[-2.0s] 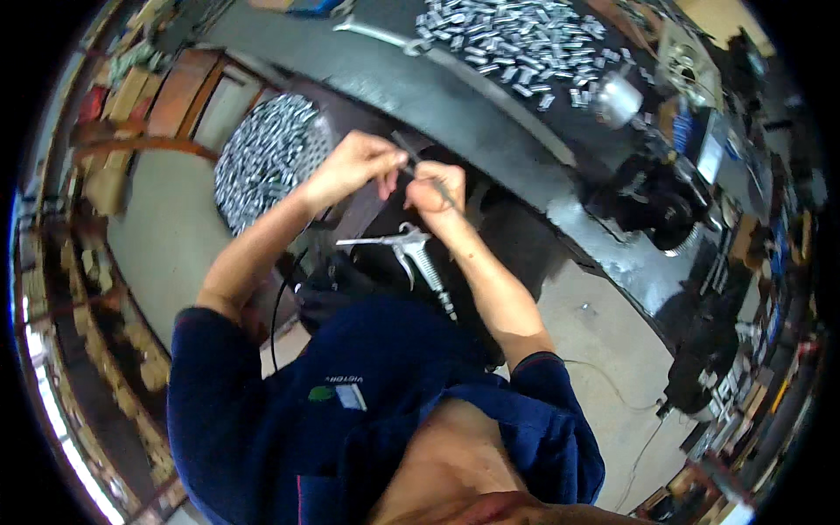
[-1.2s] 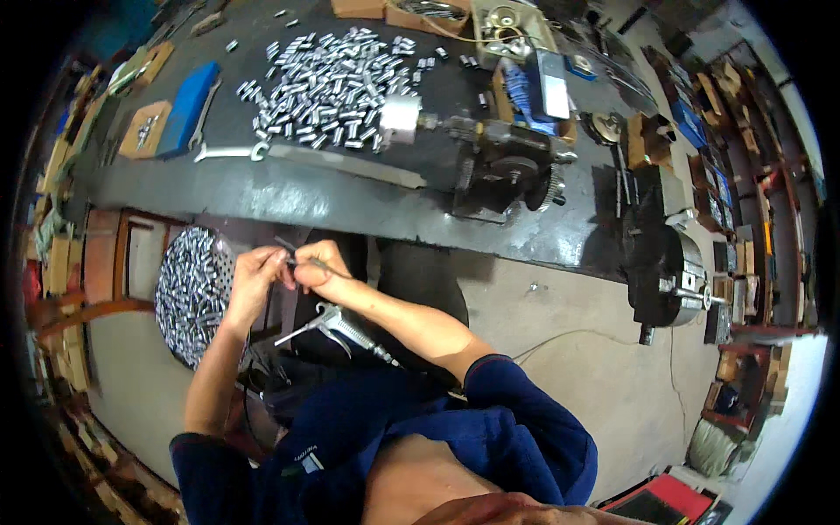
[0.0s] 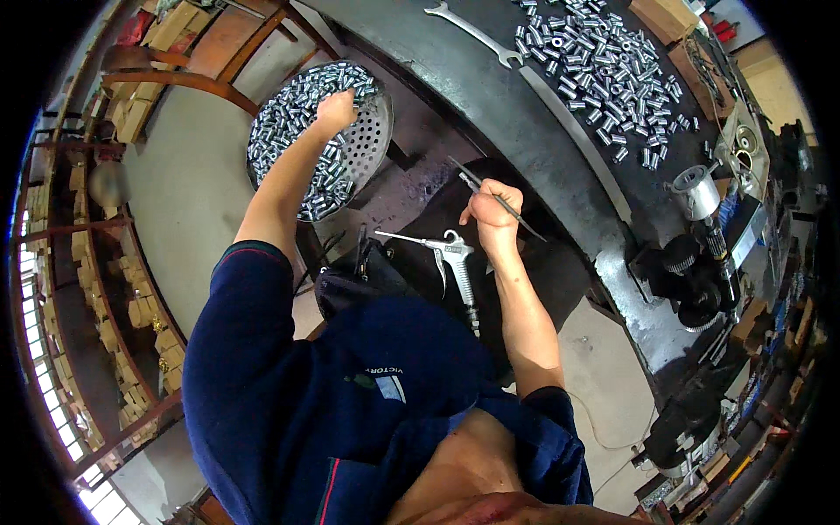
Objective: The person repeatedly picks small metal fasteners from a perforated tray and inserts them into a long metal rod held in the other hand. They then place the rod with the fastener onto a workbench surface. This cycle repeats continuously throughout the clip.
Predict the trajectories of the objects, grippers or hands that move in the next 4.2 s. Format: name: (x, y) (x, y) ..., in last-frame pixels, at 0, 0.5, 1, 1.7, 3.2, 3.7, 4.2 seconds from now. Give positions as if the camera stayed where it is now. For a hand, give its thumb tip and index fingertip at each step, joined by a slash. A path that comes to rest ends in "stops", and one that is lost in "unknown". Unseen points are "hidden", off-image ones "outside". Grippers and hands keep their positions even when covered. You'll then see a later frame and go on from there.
long thin metal file with short rod: (497, 198) (494, 198) (477, 199) (482, 204) (510, 204) (493, 203) (484, 206)
small shiny metal fastener: hidden (352, 121) (405, 161) (454, 181) (455, 87) hidden hidden
left hand: (353, 109)/(351, 95) (352, 127)/(349, 118) (410, 173)/(413, 160) (453, 181)/(459, 181) (457, 92)/(464, 80) (328, 68)/(332, 53) (274, 105)/(261, 102)
right hand: (475, 198)/(486, 214) (472, 199)/(482, 213) (460, 205)/(469, 219) (462, 207)/(474, 215) (482, 205)/(497, 222) (473, 202)/(484, 219) (469, 206)/(477, 222)

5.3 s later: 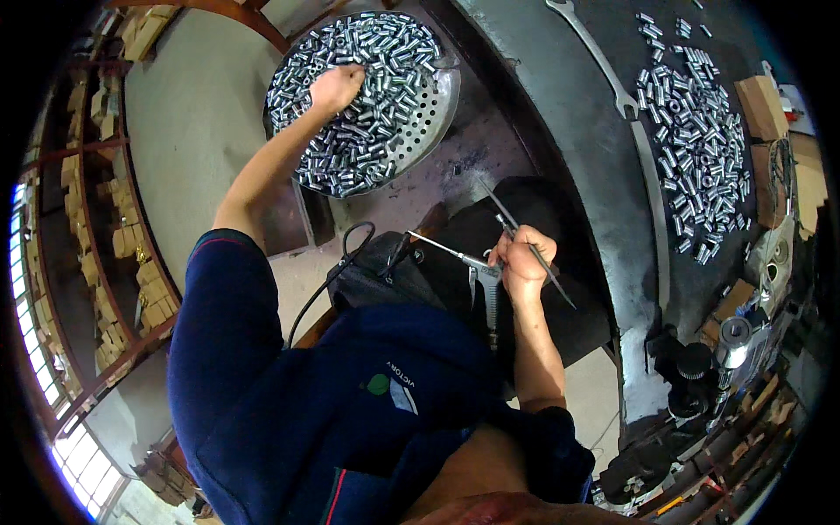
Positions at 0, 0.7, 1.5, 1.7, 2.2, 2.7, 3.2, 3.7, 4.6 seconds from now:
long thin metal file with short rod: (530, 245) (533, 246) (534, 251) (532, 251) (536, 251) (532, 246) (534, 239) (535, 231) (555, 240)
small shiny metal fastener: hidden hidden hidden hidden hidden hidden (453, 118) (484, 171) (515, 179)
left hand: (362, 72)/(359, 70) (340, 87)/(335, 78) (398, 90)/(389, 85) (424, 93)/(414, 87) (398, 91)/(392, 77) (434, 92)/(428, 79) (453, 129)/(457, 119) (484, 159)/(494, 172) (520, 192)/(524, 184)
right hand: (512, 245)/(518, 259) (515, 244)/(521, 260) (511, 247)/(516, 261) (508, 245)/(516, 261) (514, 247)/(518, 261) (513, 246)/(518, 261) (513, 238)/(519, 254) (512, 230)/(521, 237) (531, 233)/(534, 250)

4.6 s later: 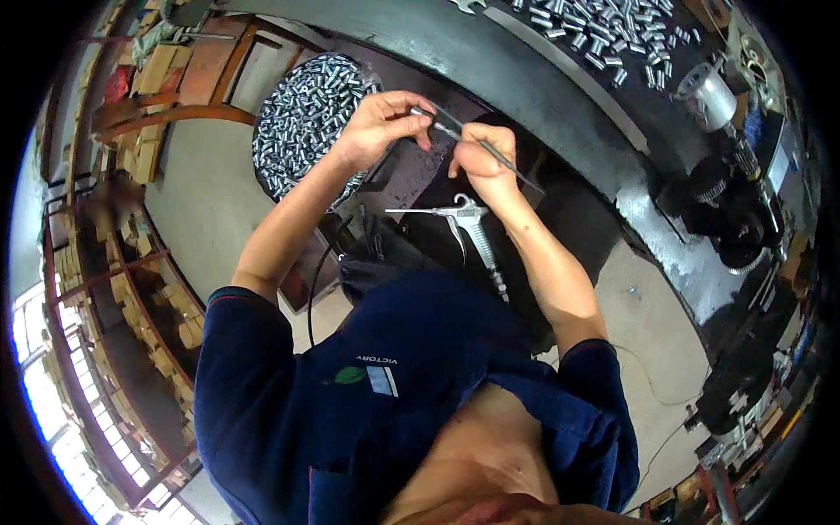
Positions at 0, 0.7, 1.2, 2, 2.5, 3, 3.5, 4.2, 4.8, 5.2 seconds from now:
small shiny metal fastener: (420, 114) (434, 124) outside hidden hidden hidden hidden hidden hidden hidden
small shiny metal fastener: hidden hidden hidden hidden (378, 109) (410, 127) (431, 127) (399, 110) outside hidden
left hand: (428, 122)/(434, 115) (428, 132)/(439, 115) (499, 4)/outside (375, 111)/(364, 111) (380, 102)/(379, 108) (407, 109)/(417, 126) (434, 132)/(439, 124) (402, 116)/(408, 100) outside (413, 8)/outside
right hand: (458, 148)/(472, 162) (450, 160)/(459, 171) (452, 160)/(468, 172) (458, 160)/(470, 172) (459, 158)/(470, 169) (454, 162)/(471, 166) (452, 157)/(471, 162) (458, 169)/(475, 179) (462, 161)/(481, 170) (460, 163)/(480, 165)

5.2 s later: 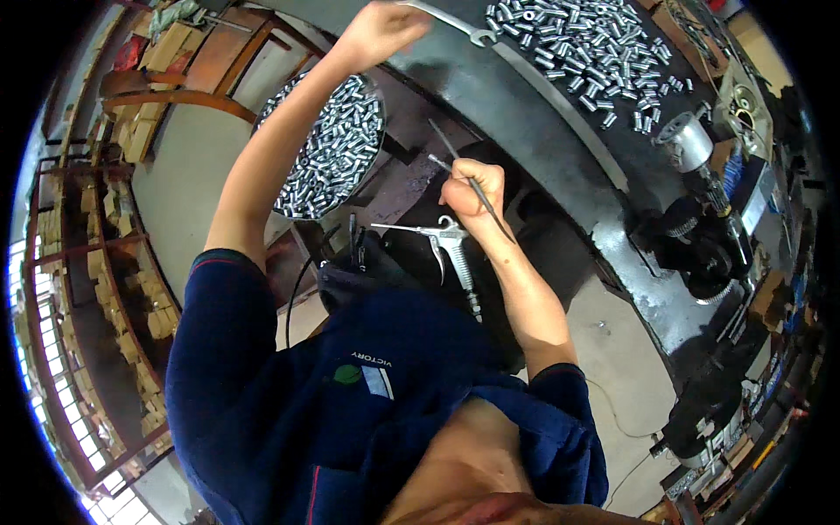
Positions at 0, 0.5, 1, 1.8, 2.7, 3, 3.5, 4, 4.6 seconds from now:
small shiny metal fastener: hidden hidden (401, 144) (428, 148) (418, 128) (502, 17) hidden hidden hidden
left hand: (426, 33)/(426, 22) (354, 138)/(348, 133) (400, 153)/(404, 140) (434, 158)/(439, 150) (416, 137)/(427, 123) (499, 26)/(507, 12) (364, 89)/(362, 88) (368, 138)/(357, 136) (383, 129)/(387, 131)

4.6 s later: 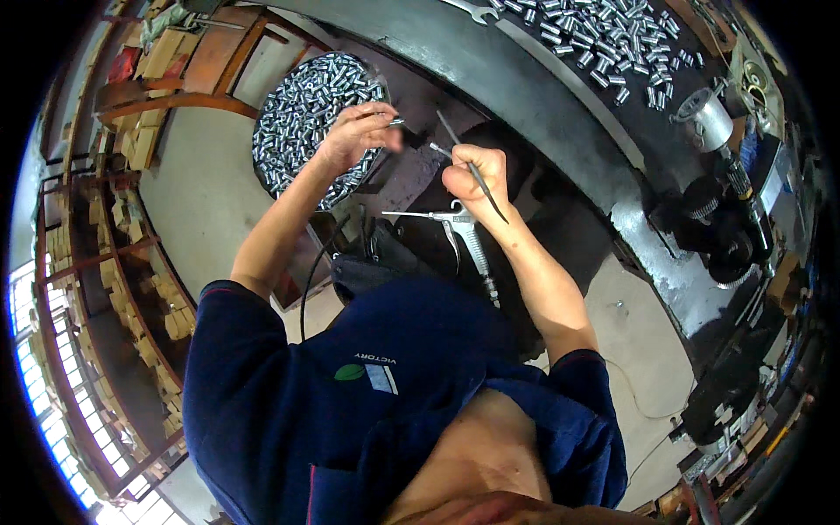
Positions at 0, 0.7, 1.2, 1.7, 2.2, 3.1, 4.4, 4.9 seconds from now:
small shiny metal fastener: (394, 122) (434, 146) (399, 114) (397, 123) (405, 67) hidden hidden hidden
small shiny metal fastener: hidden hidden hidden hidden hidden hidden (435, 142) (397, 107)
left hand: (388, 114)/(393, 117) (429, 136)/(433, 136) (409, 122)/(411, 114) (403, 131)/(410, 117) (404, 72)/(408, 59) (370, 139)/(360, 131) (443, 138)/(442, 146) (398, 113)/(400, 100)

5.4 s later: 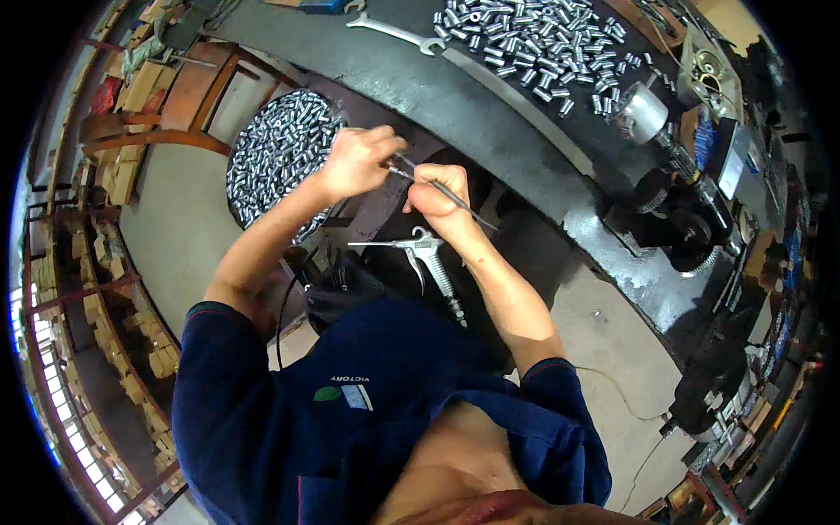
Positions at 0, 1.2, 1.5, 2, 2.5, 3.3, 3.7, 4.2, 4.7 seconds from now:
long thin metal file with short rod: (444, 189) (441, 189) (438, 188) (437, 188) (438, 187) (430, 196) (437, 184) (457, 177) (445, 190)
small shiny metal fastener: hidden hidden hidden hidden (322, 151) (387, 169) (396, 166) (346, 119) (366, 147)
left hand: (386, 161)/(401, 144) (331, 178)/(329, 170) (332, 170)/(328, 170) (313, 152)/(317, 156) (312, 140)/(315, 137) (390, 158)/(389, 175) (397, 164)/(401, 167) (351, 128)/(351, 119) (369, 151)/(375, 136)
right hand: (414, 191)/(425, 200) (421, 195)/(431, 205) (419, 196)/(430, 206) (419, 195)/(427, 205) (418, 193)/(430, 204) (408, 201)/(431, 205) (412, 188)/(418, 204) (435, 184)/(452, 198) (417, 200)/(440, 210)

